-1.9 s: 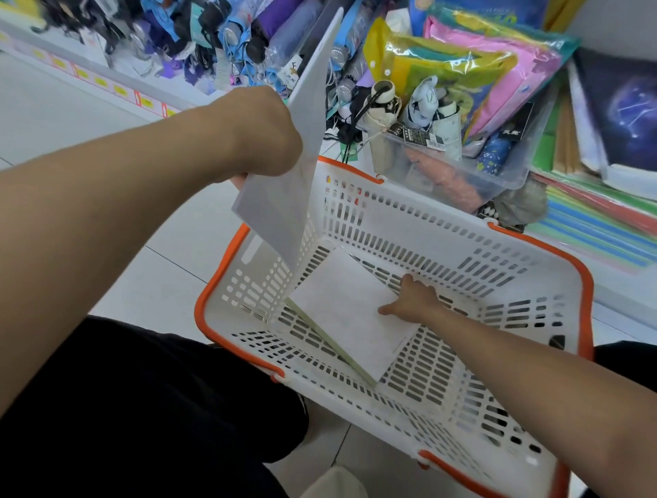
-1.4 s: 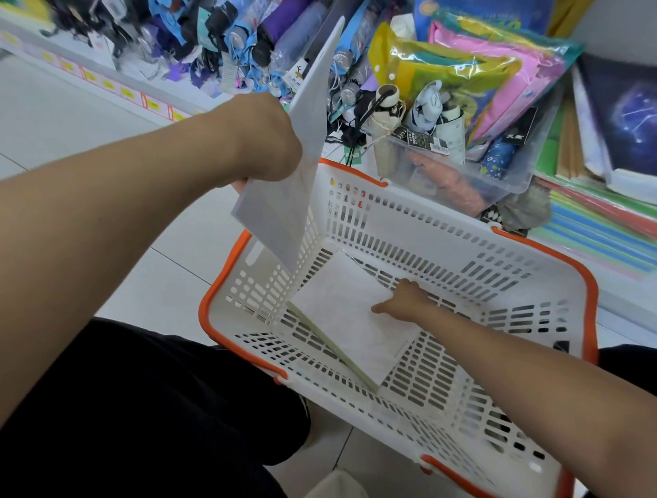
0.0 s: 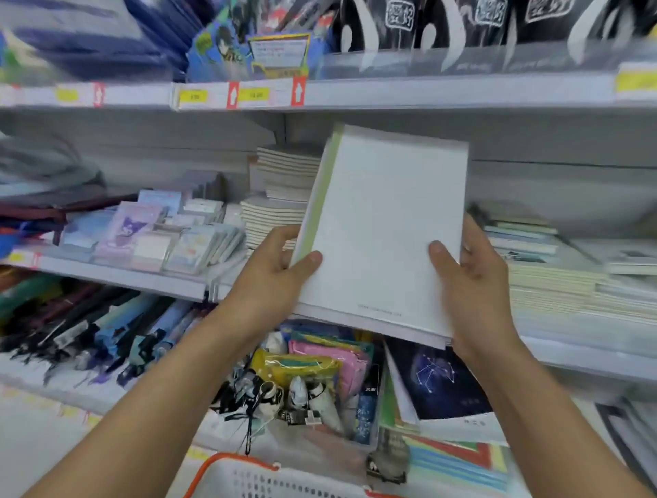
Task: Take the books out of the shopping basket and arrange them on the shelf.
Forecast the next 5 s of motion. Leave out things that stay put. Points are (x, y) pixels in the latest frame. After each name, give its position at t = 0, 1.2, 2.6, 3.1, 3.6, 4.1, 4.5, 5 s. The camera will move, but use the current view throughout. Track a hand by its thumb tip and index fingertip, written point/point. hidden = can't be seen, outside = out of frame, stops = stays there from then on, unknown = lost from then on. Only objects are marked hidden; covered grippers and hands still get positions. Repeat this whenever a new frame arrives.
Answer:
white notebook: (375, 241) (411, 216) hidden hidden hidden hidden hidden hidden
white notebook with green spine: (385, 228) (411, 211) (403, 214) stops
left hand: (317, 251)/(313, 232) (366, 190)/(374, 223) (393, 262)/(378, 248) (372, 268)/(351, 251) (375, 256)/(351, 246) (409, 231)/(347, 207) (408, 250)/(372, 247) (382, 275)/(352, 253)
right hand: (433, 246)/(437, 210) (448, 195)/(437, 217) (465, 208)/(443, 229) (431, 241)/(427, 257) (441, 259)/(442, 275) (423, 249)/(434, 223) (414, 256)/(422, 254) (426, 267)/(425, 259)

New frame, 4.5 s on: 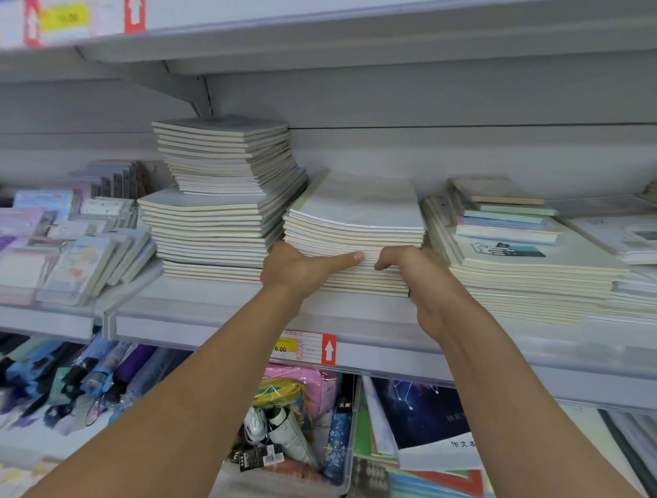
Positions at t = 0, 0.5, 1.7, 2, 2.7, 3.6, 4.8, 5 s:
left hand: (365, 253)/(323, 248) (337, 285)/(299, 257) (202, 273)/(177, 248) (202, 273)/(179, 250) (200, 277)/(168, 256) (186, 246)/(172, 231) (222, 194)/(200, 171) (220, 195)/(199, 174)
right hand: (372, 262)/(386, 254) (388, 279)/(388, 263) (264, 290)/(267, 282) (265, 291)/(269, 287) (253, 283)/(264, 276) (238, 250)/(255, 262) (255, 199)/(263, 189) (263, 202)/(264, 196)

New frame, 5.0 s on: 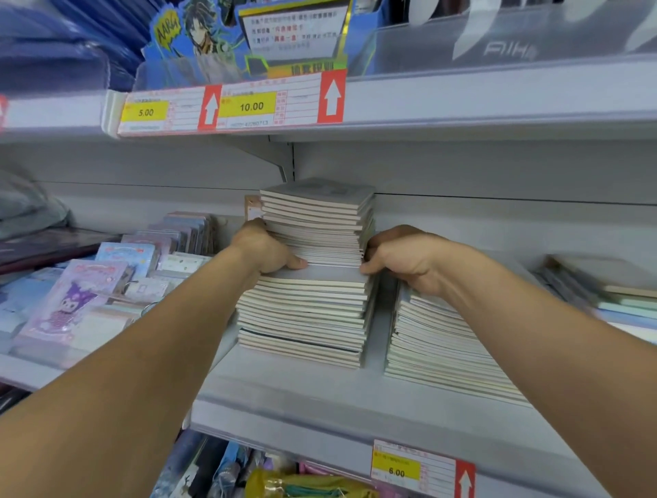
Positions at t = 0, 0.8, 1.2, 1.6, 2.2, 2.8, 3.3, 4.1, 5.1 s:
left hand: (313, 264)/(287, 238) (248, 178)/(285, 215) (254, 174)/(261, 203) (260, 183)/(266, 211) (252, 173)/(264, 216) (243, 182)/(261, 212) (274, 205)/(266, 198) (285, 216)/(273, 200) (289, 207)/(285, 199)
right hand: (363, 277)/(358, 267) (390, 193)/(371, 234) (380, 203)/(363, 233) (389, 199)/(368, 228) (372, 187)/(355, 221) (398, 182)/(357, 215) (374, 187)/(348, 210) (341, 221)/(353, 201) (334, 201)/(349, 196)

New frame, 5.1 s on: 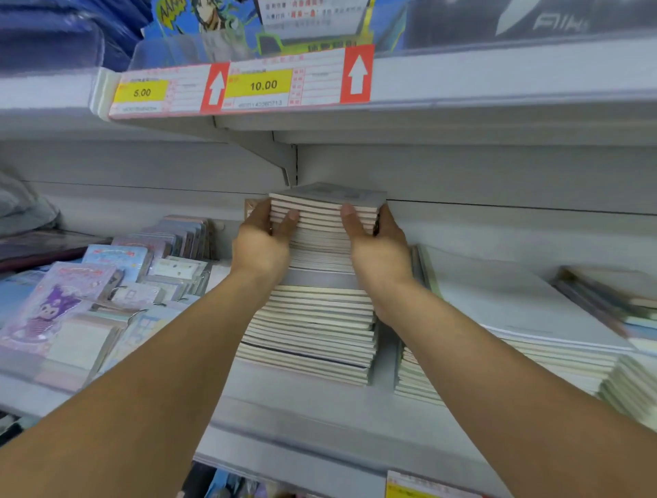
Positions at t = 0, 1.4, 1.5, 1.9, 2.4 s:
left hand: (294, 210)/(290, 201) (341, 264)/(278, 205) (337, 268)/(274, 202) (325, 268)/(284, 207) (303, 267)/(286, 221)
right hand: (343, 204)/(357, 200) (343, 259)/(361, 254) (346, 265)/(361, 254) stops

